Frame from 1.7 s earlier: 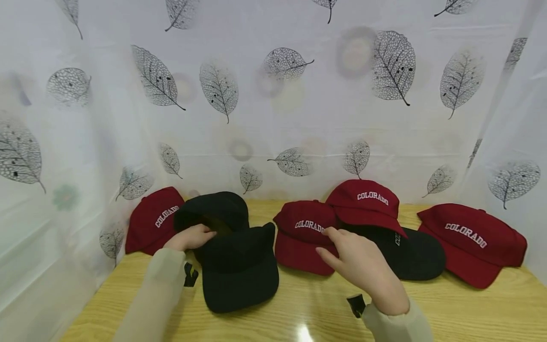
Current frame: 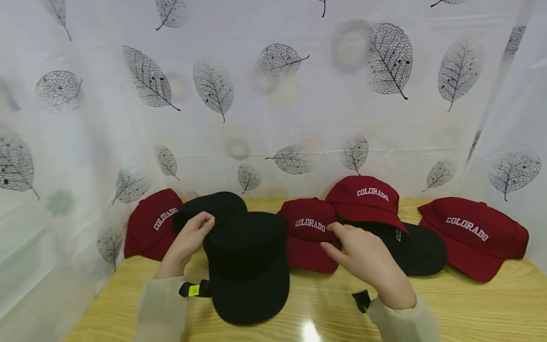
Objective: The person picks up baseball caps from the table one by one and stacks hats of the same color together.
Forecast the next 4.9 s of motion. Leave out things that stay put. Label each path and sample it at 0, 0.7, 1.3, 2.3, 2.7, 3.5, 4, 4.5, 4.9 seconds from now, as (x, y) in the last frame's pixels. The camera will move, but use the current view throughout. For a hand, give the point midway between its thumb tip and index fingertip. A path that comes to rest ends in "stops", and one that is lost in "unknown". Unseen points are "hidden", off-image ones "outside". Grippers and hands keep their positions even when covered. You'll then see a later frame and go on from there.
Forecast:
plain black baseball cap: (248, 264) (250, 263) (260, 264) (270, 277) (282, 282) (271, 278) (253, 276) (245, 275) (239, 274)
left hand: (213, 221) (219, 220) (230, 218) (247, 225) (253, 233) (235, 236) (218, 233) (210, 234) (202, 235)
right hand: (325, 239) (311, 229) (305, 223) (300, 242) (304, 241) (299, 233) (294, 238) (286, 249) (277, 265)

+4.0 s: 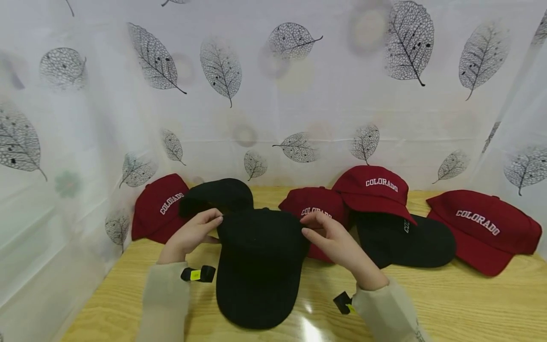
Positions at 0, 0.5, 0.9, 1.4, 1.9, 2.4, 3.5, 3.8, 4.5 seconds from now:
plain black baseball cap: (261, 265) (252, 264) (246, 262) (243, 263) (241, 264) stops
left hand: (225, 221) (217, 222) (208, 222) (207, 226) (203, 222) (202, 219) (208, 215) stops
right hand: (302, 228) (294, 239) (284, 254) (276, 273) (269, 292) (265, 295) (261, 302) stops

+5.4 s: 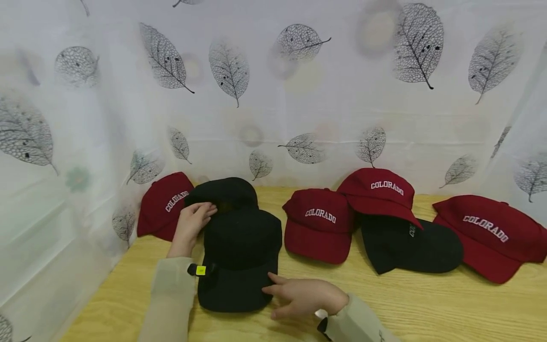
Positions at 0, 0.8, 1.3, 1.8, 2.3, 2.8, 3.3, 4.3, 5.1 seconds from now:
black COLORADO baseball cap: (223, 194) (225, 194) (229, 195) (226, 189) (228, 181) (231, 193) (243, 212) (264, 214) (273, 193)
left hand: (209, 203) (212, 191) (205, 188) (202, 178) (205, 169) (209, 179) (218, 190) (222, 192) (247, 199)

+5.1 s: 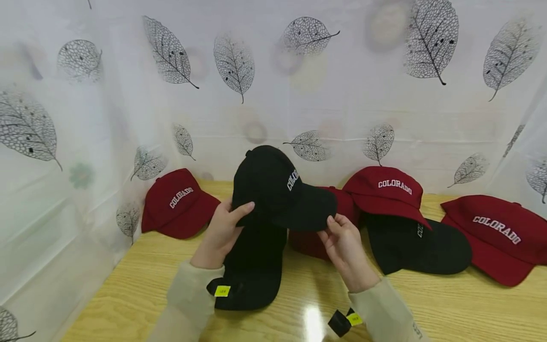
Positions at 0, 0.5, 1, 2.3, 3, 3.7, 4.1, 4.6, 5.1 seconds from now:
black COLORADO baseball cap: (279, 192) (276, 183) (266, 185) (286, 227) (250, 244) (241, 251) (242, 255) (244, 254) (245, 250)
left hand: (253, 197) (249, 189) (243, 189) (252, 204) (218, 216) (205, 228) (201, 231) (202, 237) (208, 238)
right hand: (328, 216) (320, 218) (305, 220) (328, 205) (298, 223) (286, 231) (289, 236) (289, 242) (284, 247)

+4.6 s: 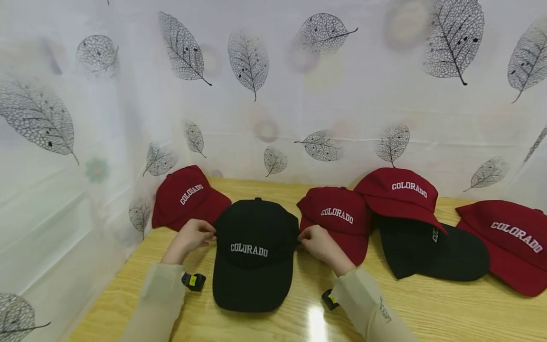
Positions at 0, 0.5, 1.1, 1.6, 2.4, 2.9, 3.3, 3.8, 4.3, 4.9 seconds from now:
left hand: (213, 235) (218, 236) (241, 224) (244, 227) (222, 242) (223, 240) (224, 239) (223, 232) (246, 221) (291, 234)
right hand: (300, 243) (294, 247) (277, 236) (276, 241) (287, 250) (285, 247) (285, 246) (291, 248) (319, 248) (356, 252)

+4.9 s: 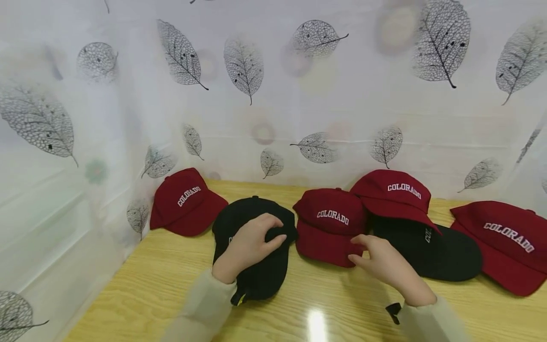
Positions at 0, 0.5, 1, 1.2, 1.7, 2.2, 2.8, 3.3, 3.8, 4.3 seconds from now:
black COLORADO baseball cap: (427, 249) (427, 249) (427, 249) (427, 249) (427, 249) (427, 249) (427, 249) (430, 246) (429, 234) (421, 228)
left hand: (284, 234) (304, 239) (331, 239) (336, 240) (330, 241) (310, 241) (307, 242) (309, 244) stops
right hand: (349, 252) (357, 250) (373, 244) (382, 244) (381, 245) (378, 246) (370, 256) (381, 259) (394, 237) (415, 219)

